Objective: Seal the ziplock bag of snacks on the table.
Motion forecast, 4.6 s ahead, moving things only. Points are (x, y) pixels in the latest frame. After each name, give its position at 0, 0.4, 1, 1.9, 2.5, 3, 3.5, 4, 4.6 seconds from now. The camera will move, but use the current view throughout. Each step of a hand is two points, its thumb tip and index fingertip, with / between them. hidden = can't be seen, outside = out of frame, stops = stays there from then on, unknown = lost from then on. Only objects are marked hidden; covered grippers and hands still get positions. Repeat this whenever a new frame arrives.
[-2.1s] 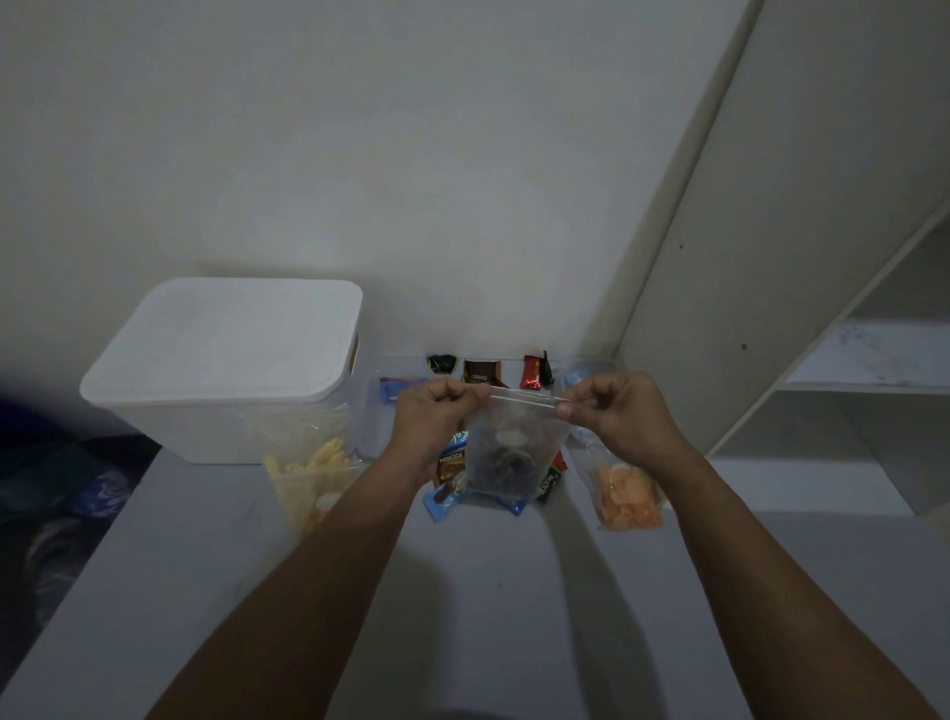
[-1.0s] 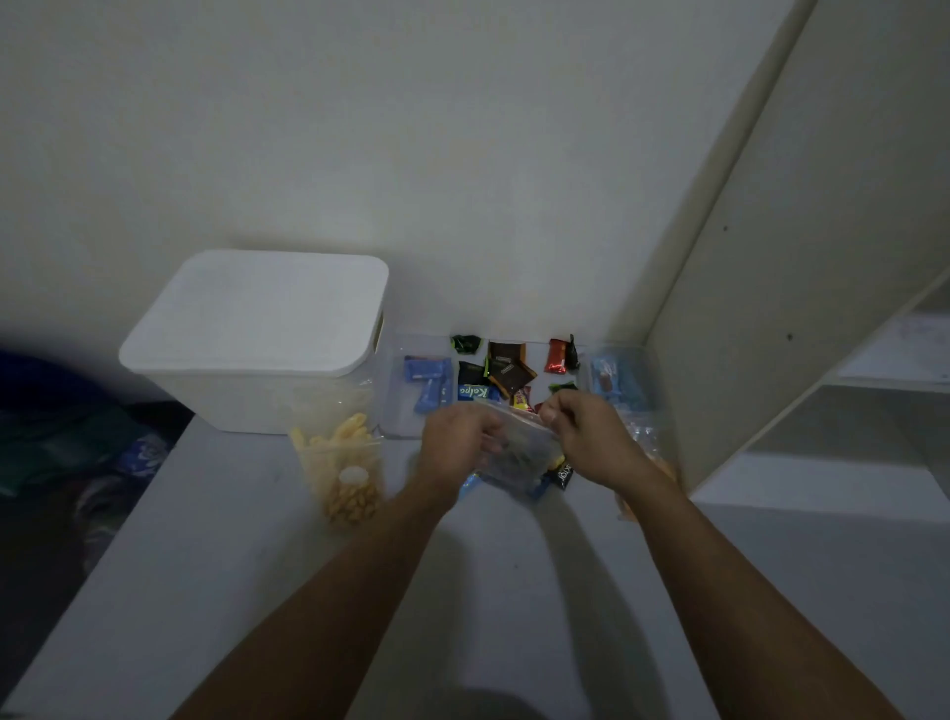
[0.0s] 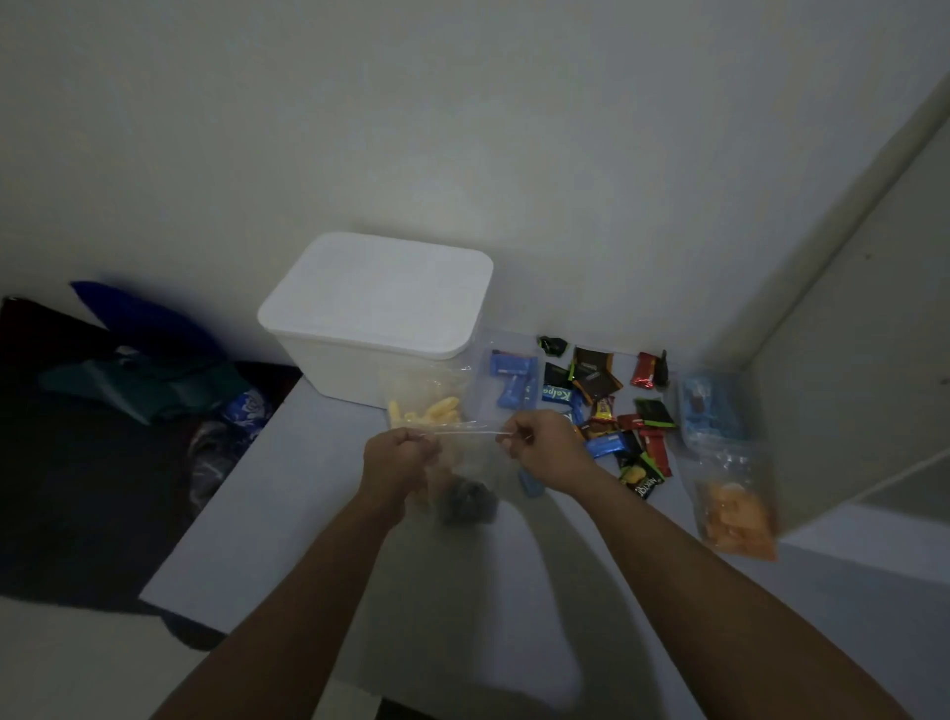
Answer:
ziplock bag of orange snacks: (735, 505) (735, 505) (743, 510) (698, 502) (636, 437) (605, 421) (594, 420) (588, 417) (586, 415)
left hand: (432, 440)/(438, 445) (415, 425)/(412, 406) (637, 438)/(631, 445) (668, 452)/(681, 458) (605, 401)/(608, 394) (587, 376)/(590, 375) (590, 368)/(590, 368) (598, 374)/(598, 371) (589, 364)/(594, 362)
right hand: (502, 438)/(500, 443) (492, 451)/(491, 439) (722, 471)/(748, 466) (746, 474)/(742, 478) (689, 417)/(688, 406) (658, 392)/(658, 395) (629, 381)/(630, 382) (617, 377)/(618, 379) (613, 371)/(612, 371)

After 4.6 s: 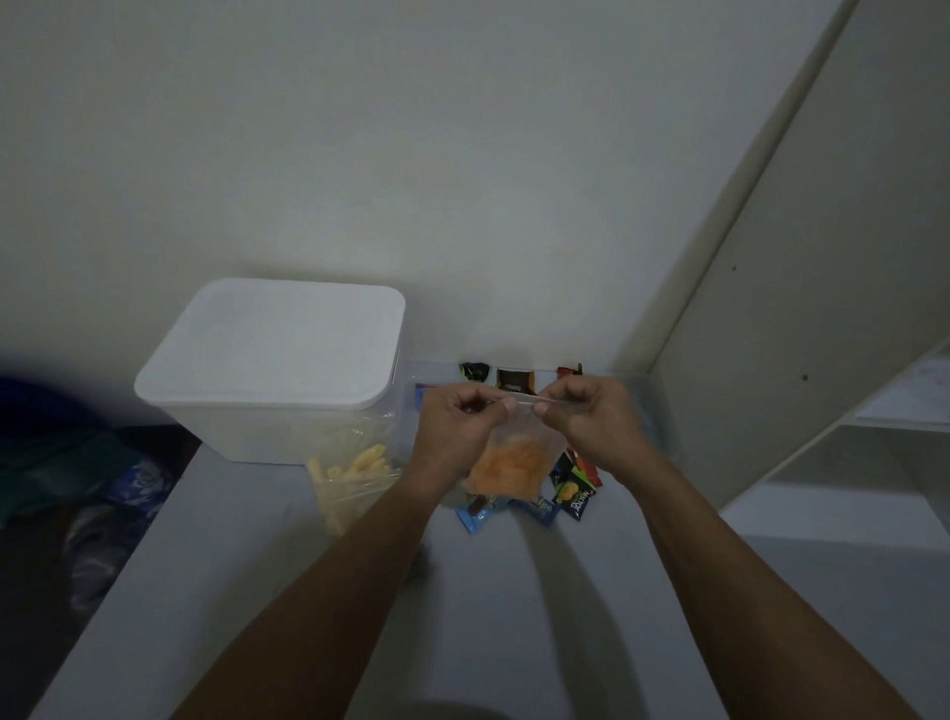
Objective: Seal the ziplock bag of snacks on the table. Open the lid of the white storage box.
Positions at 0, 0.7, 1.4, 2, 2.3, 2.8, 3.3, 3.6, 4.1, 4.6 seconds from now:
ziplock bag of orange snacks: (514, 453) (508, 439) (525, 436) (510, 462) (507, 503) (447, 557) (408, 569) (406, 578) stops
left hand: (510, 401)/(514, 398) (486, 388)/(492, 389) (496, 395)/(509, 412) (499, 433)/(508, 442) (474, 463)/(486, 464) (424, 546)/(430, 545) (326, 543)/(337, 537) (239, 445)/(243, 450) (160, 379)/(153, 381) (162, 387)/(164, 388)
right hand: (534, 404)/(532, 404) (539, 402)/(543, 395) (537, 414)/(548, 400) (531, 447)/(532, 446) (533, 459)/(528, 465) (469, 521)/(473, 518) (422, 498)/(429, 502) (395, 401)/(410, 411) (362, 370)/(380, 373) (364, 331)/(377, 330)

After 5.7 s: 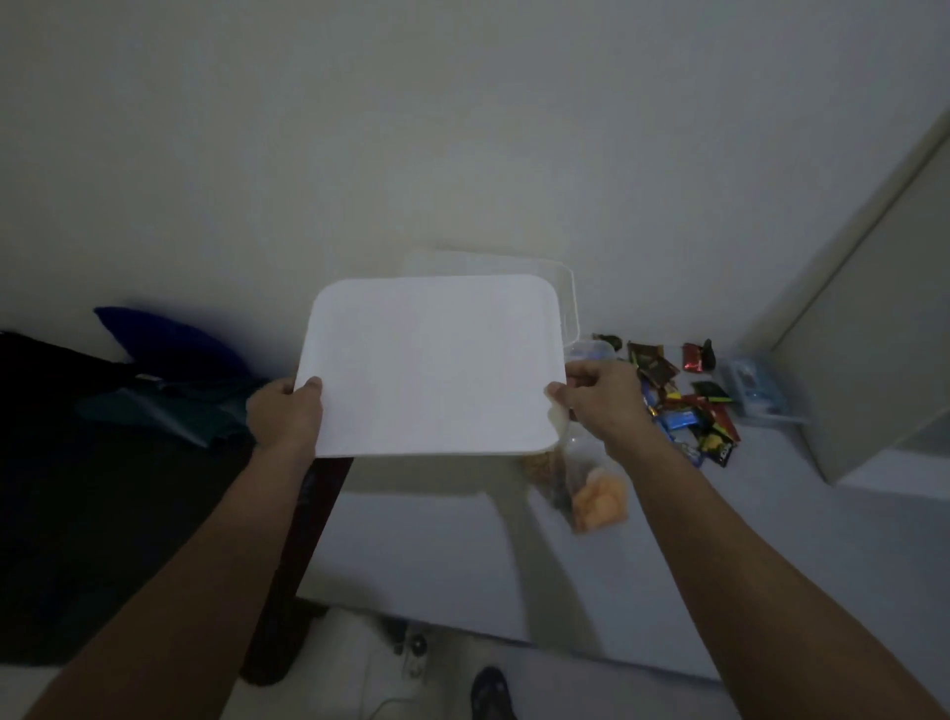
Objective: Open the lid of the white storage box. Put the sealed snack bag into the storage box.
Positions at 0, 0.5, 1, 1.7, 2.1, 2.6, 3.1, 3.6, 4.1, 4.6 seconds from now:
ziplock bag of dark snacks: (566, 478) (566, 478) (566, 478) (566, 478) (566, 478) (581, 473) (577, 472) (558, 344) (495, 311) (520, 328)
ziplock bag of orange snacks: (595, 487) (595, 487) (595, 487) (595, 487) (595, 487) (595, 487) (623, 491) (651, 307) (543, 275) (558, 301)
white storage box lid: (433, 364) (408, 518) (416, 532) (446, 495) stops
left hand: (316, 379)/(315, 386) (307, 551)/(302, 538) (331, 549)/(315, 538) (525, 431)/(512, 408) (569, 418)/(558, 395) (595, 430)/(589, 435) (591, 444)/(587, 446) (571, 277)/(566, 287) (509, 269)/(509, 271) (541, 274)/(534, 293)
right hand: (548, 387)/(553, 377) (512, 576)/(519, 556) (523, 586)/(527, 575) (613, 442)/(614, 419) (627, 455)/(619, 425) (640, 447)/(643, 426) (641, 457)/(628, 419) (662, 257)/(658, 259) (557, 256)/(545, 253) (563, 275)/(555, 264)

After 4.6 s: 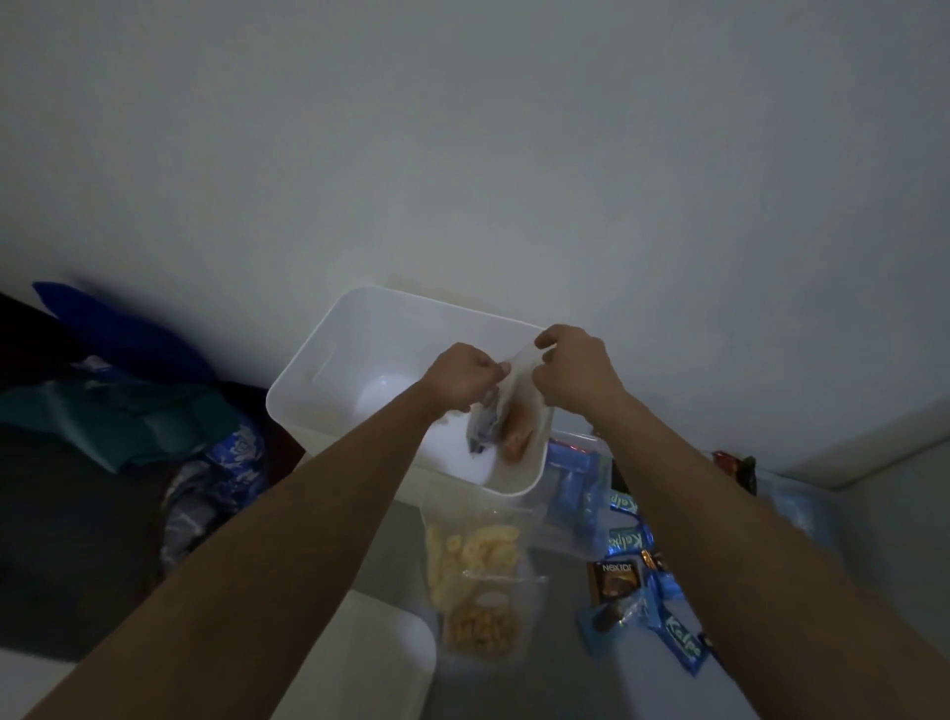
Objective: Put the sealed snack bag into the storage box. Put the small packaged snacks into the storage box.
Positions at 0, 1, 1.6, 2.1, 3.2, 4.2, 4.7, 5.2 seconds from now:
ziplock bag of orange snacks: (520, 419) (526, 439) stops
ziplock bag of yellow stick snacks: (473, 552) (464, 582) (472, 383) (486, 456) (487, 437) stops
ziplock bag of small brown snacks: (484, 621) (537, 626) (543, 394) (507, 455) stops
clear container of light blue packets: (814, 551) (814, 551) (814, 551) (814, 551) (814, 539) (723, 519) (586, 488) (587, 487)
left hand: (508, 365)/(498, 385) (462, 548)/(446, 547) (423, 335)/(416, 337) (479, 445)/(466, 448) (770, 565)/(752, 559) (699, 531)/(690, 522) (601, 537)/(556, 496) (574, 513)/(554, 496)
right hand: (539, 373)/(536, 346) (563, 619)/(551, 625) (603, 344)/(569, 311) (524, 446)/(515, 448) (826, 614)/(835, 593) (752, 569)/(783, 531) (628, 526)/(623, 526) (621, 528)/(615, 516)

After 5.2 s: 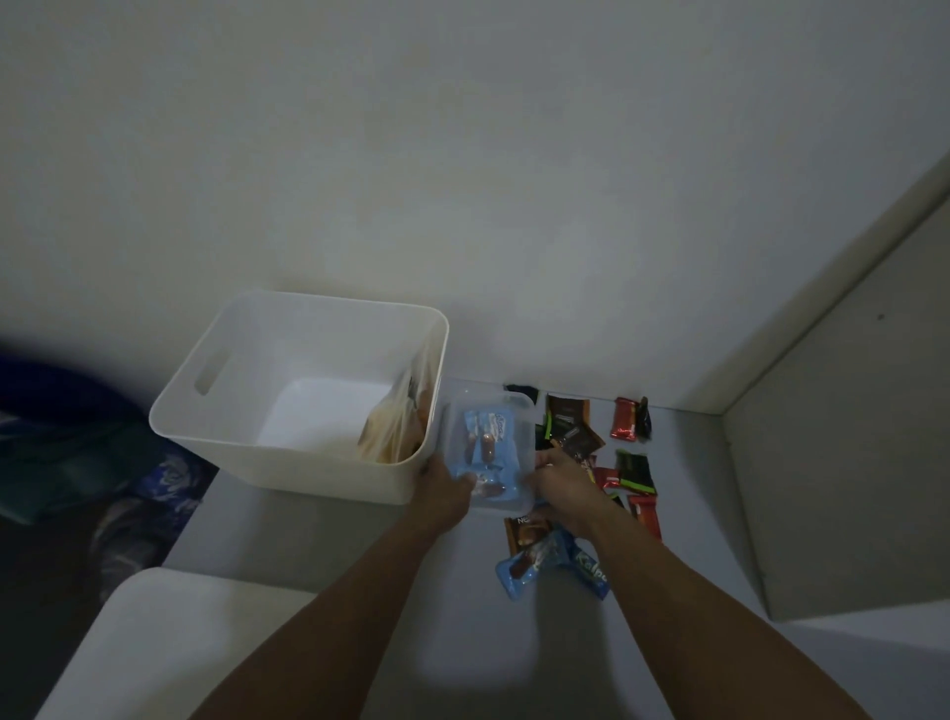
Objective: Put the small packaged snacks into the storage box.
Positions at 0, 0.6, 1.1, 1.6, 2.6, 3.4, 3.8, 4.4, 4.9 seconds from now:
clear container of light blue packets: (488, 448) (522, 360) (283, 341) (290, 396) (276, 402) stops
clear container of dark blue packets: hidden (527, 410) (301, 387) (301, 433) (318, 411) stops
bunch of blue and brown snack packets: (528, 546) (528, 546) (528, 546) (528, 546) (528, 546) (541, 522) (541, 529) (542, 542) (546, 542)
bunch of blue, black and red snack packets: (591, 549) (591, 549) (591, 549) (591, 549) (591, 549) (598, 537) (601, 538) (615, 536) (625, 535)
left hand: (473, 473)/(458, 462) (504, 371)/(495, 366) (256, 354)/(260, 345) (257, 401)/(257, 406) (303, 330)/(282, 308) (565, 576)/(547, 502) (570, 570)/(541, 516) (543, 553)/(543, 519) (542, 590)/(556, 557)
right hand: (518, 479)/(515, 470) (567, 375)/(564, 373) (315, 359)/(338, 364) (309, 430)/(318, 423) (373, 349)/(381, 342) (590, 582)/(610, 511) (613, 563)/(616, 525) (633, 564)/(635, 537) (641, 553)/(643, 533)

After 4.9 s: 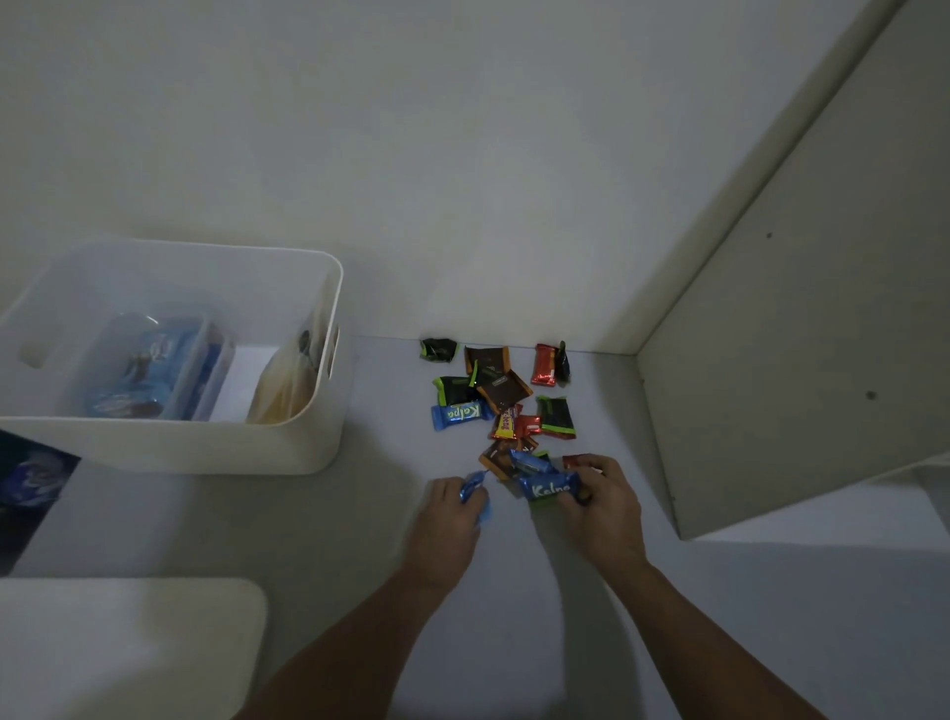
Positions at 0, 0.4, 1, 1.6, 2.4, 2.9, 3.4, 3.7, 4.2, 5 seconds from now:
bunch of blue and brown snack packets: (472, 496) (419, 365) (201, 392) (230, 397) stops
bunch of blue, black and red snack packets: (549, 480) (492, 361) (246, 333) (244, 375) (244, 375) (244, 375) hidden hidden hidden hidden
blue Kalpa and black-green packet bunch: (459, 404) (459, 404) (459, 404) (459, 404) (474, 417) (465, 402) (270, 297) (235, 372) (223, 397) (223, 397)
bunch of red and brown snack packets: (508, 450) (508, 450) (508, 450) (508, 450) (534, 449) (533, 408) (334, 269) (262, 338) (250, 366) (250, 366)
black snack packet with green edges: (555, 416) (555, 416) (555, 416) (555, 416) (549, 417) (560, 496) (560, 496) (560, 496) (560, 496) (561, 414)
left hand: (467, 543)/(479, 508) (424, 390)/(426, 351) (166, 325)/(172, 302) (392, 339)/(396, 325) (479, 438)/(456, 407) (464, 401)/(454, 398) (268, 312)/(242, 311) (205, 345)/(179, 320) (398, 340)/(401, 314) (516, 423)/(501, 380)
right hand: (560, 493)/(562, 473) (499, 378)/(499, 358) (230, 312)/(231, 269) (465, 346)/(473, 328) (522, 444)/(534, 432) (529, 412)/(525, 405) (309, 277)/(312, 274) (208, 272)/(255, 262) (492, 368)/(502, 366) (540, 411)/(571, 372)

